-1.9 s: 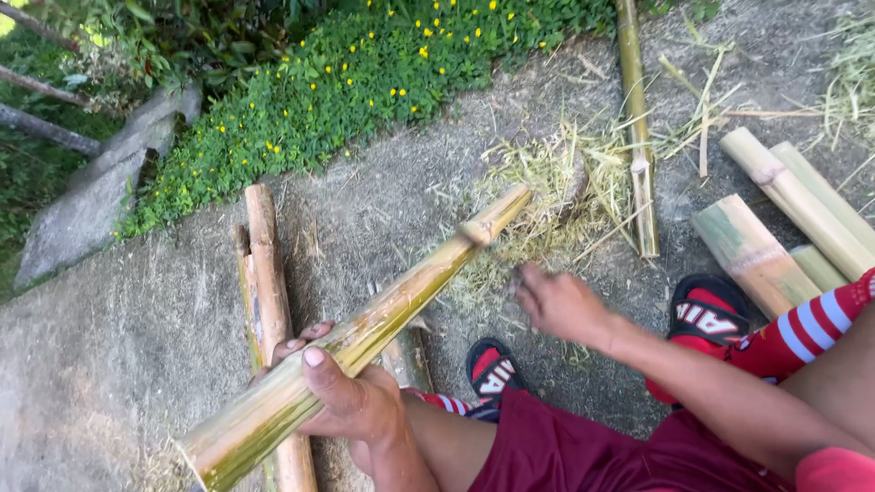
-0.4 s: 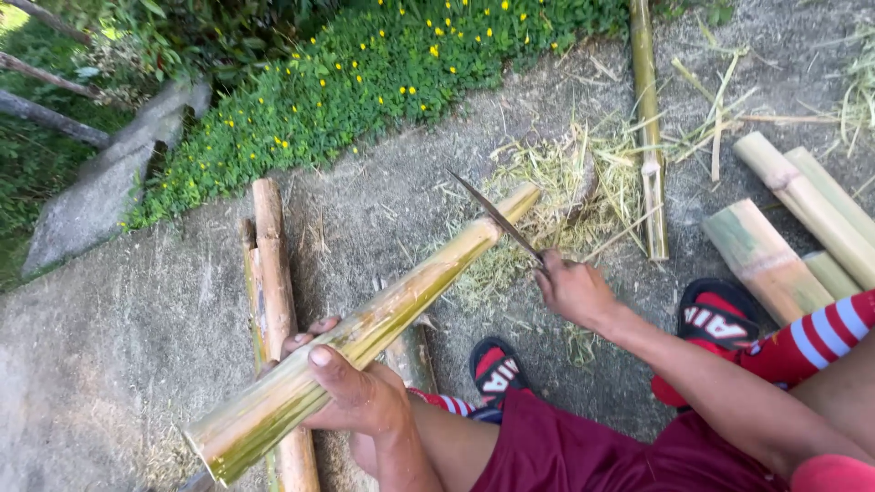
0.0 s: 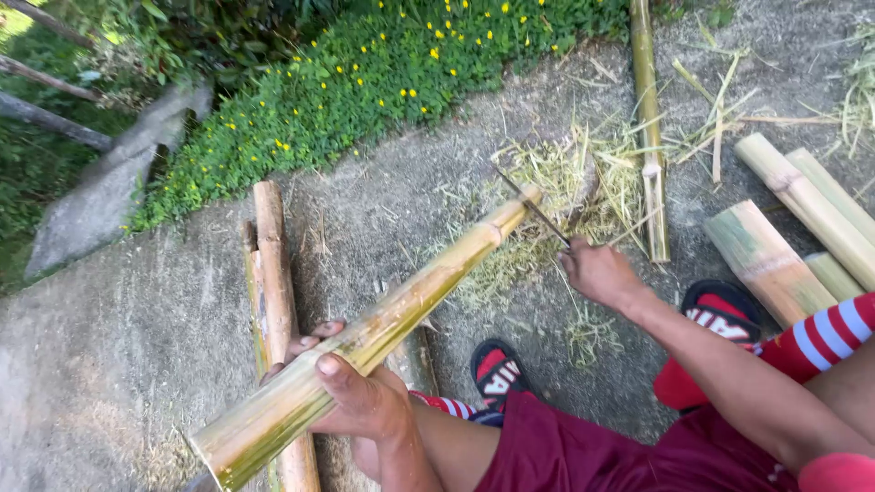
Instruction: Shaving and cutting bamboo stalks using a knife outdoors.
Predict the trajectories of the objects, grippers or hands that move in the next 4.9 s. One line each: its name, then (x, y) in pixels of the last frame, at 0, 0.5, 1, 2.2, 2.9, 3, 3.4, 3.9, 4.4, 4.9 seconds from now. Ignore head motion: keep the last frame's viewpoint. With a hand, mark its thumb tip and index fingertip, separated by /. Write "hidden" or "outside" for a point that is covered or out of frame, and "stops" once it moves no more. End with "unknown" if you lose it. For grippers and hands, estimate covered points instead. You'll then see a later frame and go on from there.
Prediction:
long knife: (536, 209) (542, 217) (532, 214) (538, 213) (532, 220) (562, 212) (490, 251) (462, 252) (449, 263) (500, 243)
left hand: (326, 363)/(278, 363) (319, 358)/(267, 362) (318, 358)/(267, 357) (312, 348)/(261, 355) (313, 347)/(260, 347) (319, 351)/(264, 349) (325, 357)/(261, 349) (327, 354)/(265, 364) (331, 355)/(271, 360) (329, 356)/(266, 357)
right hand: (563, 250)/(572, 248) (564, 258)/(569, 258) (564, 263)/(572, 263) (559, 258)/(563, 256) (563, 254)/(566, 250) (586, 248)/(589, 248) (529, 293)/(530, 283) (520, 299)/(524, 293) (513, 302)/(520, 293) (528, 280)/(535, 276)

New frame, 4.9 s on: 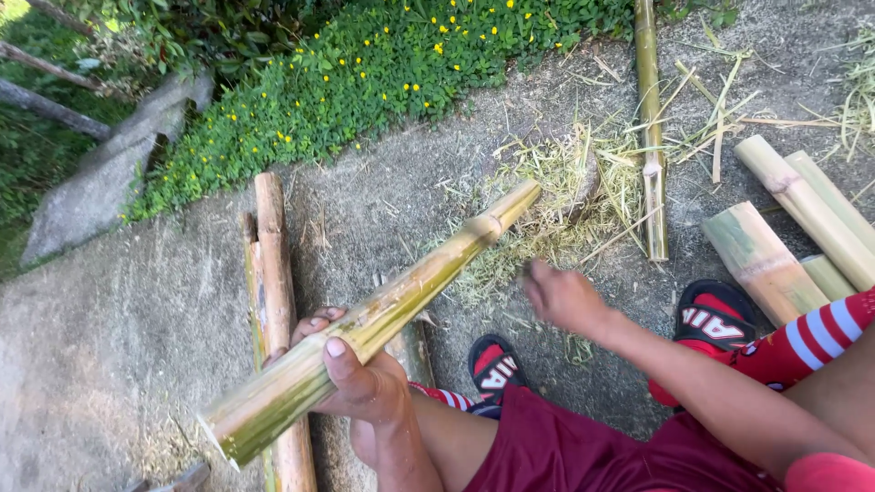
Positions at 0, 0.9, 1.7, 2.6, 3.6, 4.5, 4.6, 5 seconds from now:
partly shaved green bamboo stalk: (373, 321) (352, 308) (364, 277) (388, 312) (385, 314) (376, 320) stops
long knife: (499, 239) (483, 209) (476, 195) (508, 216) (531, 204) (561, 198) (544, 198) (586, 199)
left hand: (332, 346)/(268, 347) (307, 333)/(247, 337) (312, 307)/(259, 320) (340, 339)/(285, 348) (338, 332)/(291, 345) (334, 334)/(286, 345) (334, 331)/(284, 340) (334, 330)/(284, 337)
right hand: (526, 276)/(533, 273) (524, 255)/(532, 243) (511, 254)/(521, 240) (547, 268)/(557, 260) (571, 254)/(579, 250) (587, 251)/(591, 246) (581, 255)/(589, 246) (613, 254)/(616, 249)

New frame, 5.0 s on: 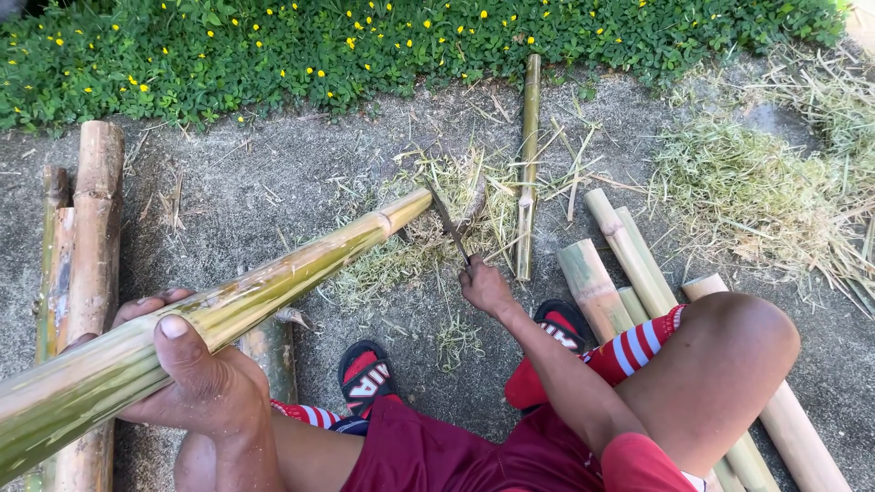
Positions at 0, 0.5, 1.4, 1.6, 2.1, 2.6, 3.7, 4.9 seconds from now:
partly shaved green bamboo stalk: (232, 309) (229, 311) (239, 307) (244, 315) (249, 324) (252, 312) (247, 306) (243, 311)
long knife: (448, 223) (451, 229) (457, 230) (375, 239) (345, 249) (392, 233) (395, 222) (427, 231)
left hand: (169, 323)/(70, 334) (163, 326)/(73, 347) (176, 328)/(80, 341) (177, 332)/(90, 344) (201, 334)/(113, 353) (193, 333)/(119, 342) (190, 320)/(108, 344) (183, 325)/(82, 350)
right hand: (465, 275)/(468, 271) (466, 278)/(471, 272) (473, 278)/(466, 267) (420, 286)/(417, 270) (406, 300)/(414, 306) (423, 275)/(423, 287) (433, 260)/(429, 269) (433, 269)/(441, 275)

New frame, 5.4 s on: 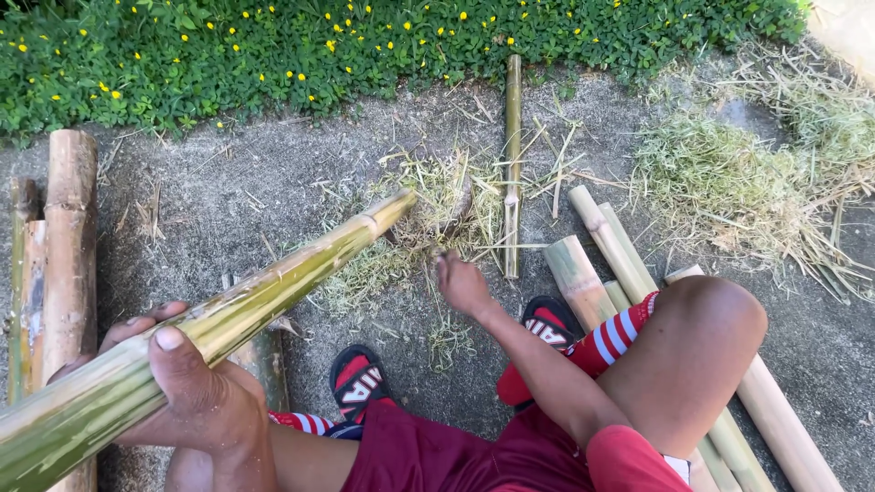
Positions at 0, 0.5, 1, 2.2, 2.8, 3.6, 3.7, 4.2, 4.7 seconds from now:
long knife: (427, 232) (332, 252) (332, 261) (378, 223) (335, 254) (336, 252) (371, 243) (421, 214) (433, 222)
left hand: (159, 333)/(74, 361) (162, 340)/(72, 368) (167, 339)/(78, 360) (178, 331)/(91, 363) (168, 349)/(78, 368) (163, 332)/(82, 358) (165, 332)/(79, 358) (165, 338)/(69, 359) (166, 341)/(68, 365)
right hand: (432, 261)/(436, 266) (392, 300)/(393, 303) (396, 296)/(396, 296) (416, 278)/(414, 283) (396, 297)/(397, 303) (403, 284)/(404, 288) (408, 276)/(410, 280) (441, 250)/(446, 258) (450, 254)/(451, 263)

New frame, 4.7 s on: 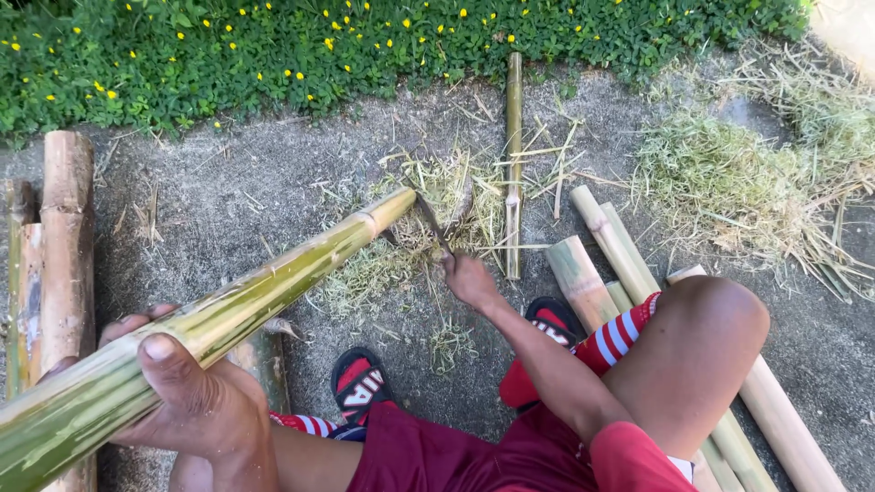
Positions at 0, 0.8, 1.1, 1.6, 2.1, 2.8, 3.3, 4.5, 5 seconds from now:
long knife: (432, 223) (364, 247) (381, 226) (412, 219) (335, 255) (324, 257) (379, 220) (430, 221) (367, 228)
left hand: (163, 346)/(62, 370) (149, 338)/(60, 359) (145, 340)/(51, 358) (147, 334)/(73, 348) (154, 340)/(72, 357) (165, 347)/(74, 381) (177, 350)/(86, 378) (134, 346)/(70, 358) (147, 365)/(81, 367)
right hand: (449, 255)/(450, 264) (406, 284)/(410, 291) (419, 261)/(421, 269) (437, 265)/(436, 271) (392, 302)/(397, 310) (392, 294)/(395, 306) (412, 265)/(415, 278) (448, 253)/(449, 258) (405, 278)/(408, 293)

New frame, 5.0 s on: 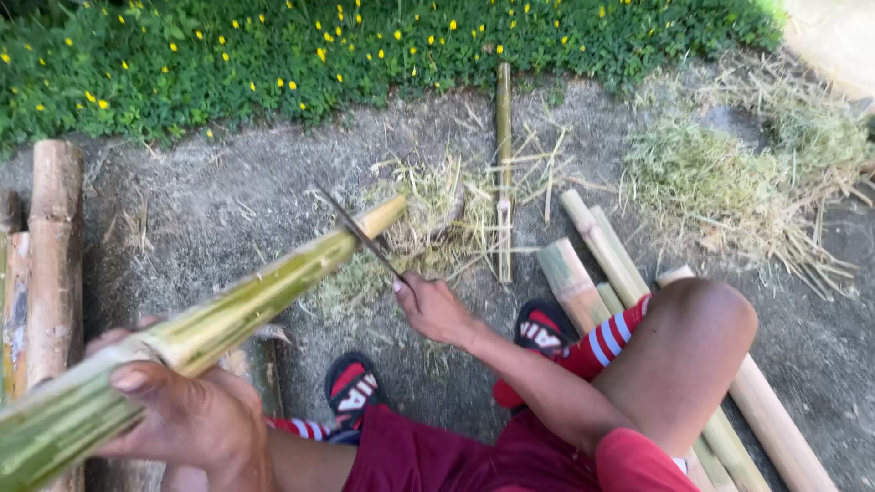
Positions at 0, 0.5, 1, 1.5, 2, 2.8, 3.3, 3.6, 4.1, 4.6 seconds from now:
partly shaved green bamboo stalk: (219, 325) (221, 319) (223, 322) (221, 327) (233, 333) (231, 323) (238, 333) (246, 336) (235, 332) (244, 325)
long knife: (361, 235) (355, 253) (337, 256) (402, 237) (403, 236) (384, 223) (431, 235) (368, 244) (436, 239) (372, 229)
left hand: (143, 376)/(76, 379) (167, 358)/(114, 378) (131, 375)/(83, 354) (135, 373)/(72, 360) (107, 393)/(38, 386) (122, 396)/(60, 401) (124, 377)/(101, 377) (118, 397)/(112, 395) (142, 375)/(68, 382) (132, 363)/(62, 361)
right hand: (399, 283)/(403, 298) (407, 285)/(406, 292) (396, 301)/(400, 302) (418, 270)/(414, 261) (435, 280)/(433, 275) (425, 271)/(429, 268) (452, 273)/(450, 277) (430, 279)/(423, 286) (450, 256)/(457, 260) (421, 273)/(418, 278)

